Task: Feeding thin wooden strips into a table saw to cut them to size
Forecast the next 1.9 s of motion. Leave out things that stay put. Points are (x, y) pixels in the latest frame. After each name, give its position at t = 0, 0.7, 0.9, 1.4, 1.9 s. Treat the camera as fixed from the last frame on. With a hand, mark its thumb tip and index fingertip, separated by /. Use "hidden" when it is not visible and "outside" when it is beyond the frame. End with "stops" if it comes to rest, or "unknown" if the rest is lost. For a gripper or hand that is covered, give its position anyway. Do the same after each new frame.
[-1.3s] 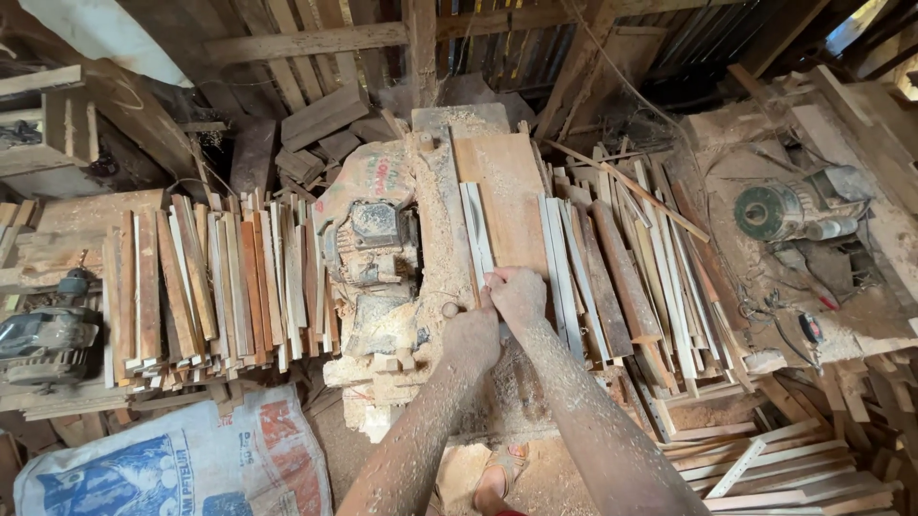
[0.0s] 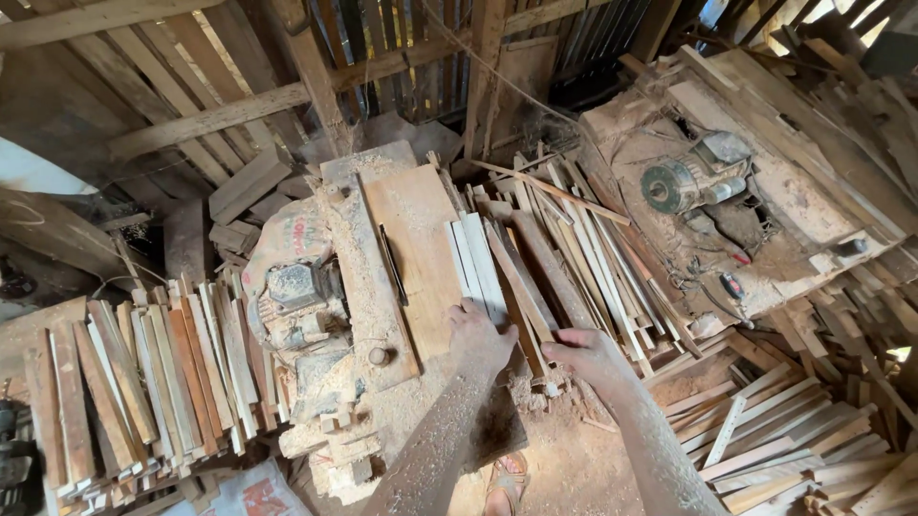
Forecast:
wide pale wooden strip: (485, 272) (486, 346) (487, 397) (433, 421) (429, 453)
left hand: (519, 331)/(472, 309) (485, 348)/(488, 339) (483, 404)/(482, 392) (437, 417)/(452, 428) (419, 409)/(443, 442)
right hand: (544, 348)/(555, 335) (506, 373)/(510, 393) (504, 306)/(503, 318) (473, 329)/(464, 347) (430, 383)/(417, 378)

